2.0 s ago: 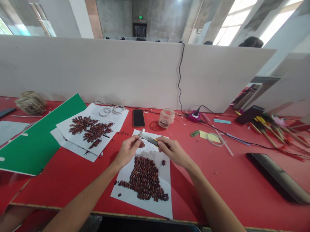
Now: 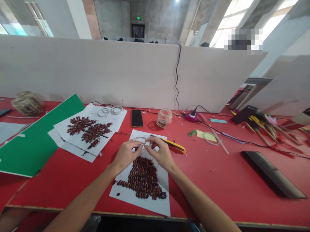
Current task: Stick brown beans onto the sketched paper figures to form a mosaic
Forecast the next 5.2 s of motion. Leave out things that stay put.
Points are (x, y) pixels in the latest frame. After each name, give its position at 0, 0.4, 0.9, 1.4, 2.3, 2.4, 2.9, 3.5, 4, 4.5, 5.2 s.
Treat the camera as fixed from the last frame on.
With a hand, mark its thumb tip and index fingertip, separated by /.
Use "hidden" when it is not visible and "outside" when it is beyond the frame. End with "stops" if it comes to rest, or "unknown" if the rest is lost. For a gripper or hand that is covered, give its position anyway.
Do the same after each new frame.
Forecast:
thin white tape roll: (139, 142) (139, 143) (138, 142) (118, 136) stops
left hand: (142, 146)/(146, 145) (142, 146)/(146, 148) (141, 143)/(144, 145) (138, 140)/(141, 136) (142, 147)/(141, 149) (143, 149)/(141, 150) (141, 148)/(140, 151) (143, 148)/(141, 150) (141, 149)/(139, 152) stops
right hand: (146, 145)/(146, 142) (145, 145)/(144, 145) (146, 144)/(143, 144) (147, 149)/(144, 142) (157, 146)/(152, 142) (156, 146)/(152, 142) (155, 147)/(150, 145) (154, 149)/(149, 147) (155, 149)/(149, 147) (155, 150)/(148, 149) (155, 154)/(145, 154)

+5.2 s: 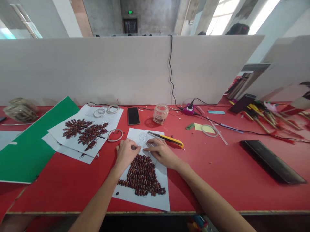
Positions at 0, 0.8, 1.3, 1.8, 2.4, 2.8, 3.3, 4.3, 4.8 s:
thin white tape roll: (115, 135) (115, 135) (115, 135) (125, 136) (133, 138) (132, 140) (132, 141) (112, 137) (112, 137)
left hand: (139, 147)/(137, 150) (130, 141)/(130, 144) (132, 144)/(131, 146) (126, 138)/(125, 140) (136, 144)/(137, 148) (136, 144)/(138, 147) (135, 144)/(138, 147) (132, 141)/(134, 139) (133, 140)/(133, 143)
right hand: (152, 150)/(142, 151) (152, 151)/(141, 151) (152, 150)/(142, 152) (151, 142)/(142, 138) (139, 142)/(134, 138) (139, 140)/(140, 141) (137, 143)/(137, 141) (139, 144)/(139, 144) (141, 141)/(140, 133)

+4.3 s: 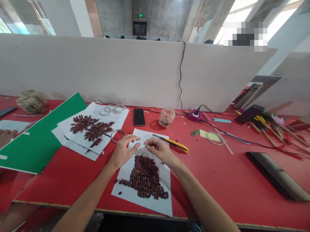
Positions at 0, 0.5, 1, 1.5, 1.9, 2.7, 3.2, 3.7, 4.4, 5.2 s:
yellow utility knife: (172, 143) (172, 143) (172, 143) (172, 143) (172, 143) (172, 143) (172, 143) (172, 143) (172, 143) (166, 139)
left hand: (138, 143)/(140, 140) (139, 142)/(139, 144) (139, 142)/(139, 143) (136, 144)/(137, 145) (136, 145)/(138, 146) (140, 148)/(139, 147) (139, 149)/(138, 146) (140, 151)/(137, 146) stops
right hand: (145, 146)/(145, 146) (148, 143)/(146, 135) (148, 140)/(149, 144) (144, 145)/(144, 146) (144, 145)/(143, 146) (144, 145)/(144, 147) (145, 146)/(145, 146) (146, 143)/(147, 143) (149, 139)/(148, 138) (167, 142)/(166, 141)

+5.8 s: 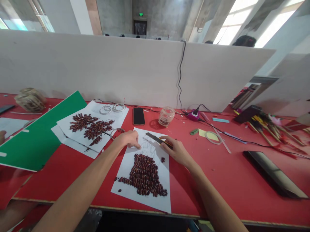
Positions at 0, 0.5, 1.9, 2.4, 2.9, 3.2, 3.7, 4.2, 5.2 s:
left hand: (138, 149)/(135, 146) (137, 145)/(134, 145) (139, 144)/(136, 144) (139, 144)/(136, 144) (139, 143)/(136, 144) (138, 143)/(138, 143) (140, 145)/(144, 137) (137, 145)/(141, 144) (137, 146)/(141, 146)

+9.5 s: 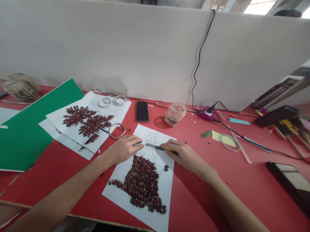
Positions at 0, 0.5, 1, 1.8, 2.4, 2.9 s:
yellow utility knife: (163, 149) (162, 149) (160, 145) (160, 144) stops
right hand: (167, 149)/(160, 147) (166, 149)/(160, 147) (167, 145)/(160, 145) (167, 144)/(161, 143) (163, 142)/(159, 139) (163, 141)/(158, 138)

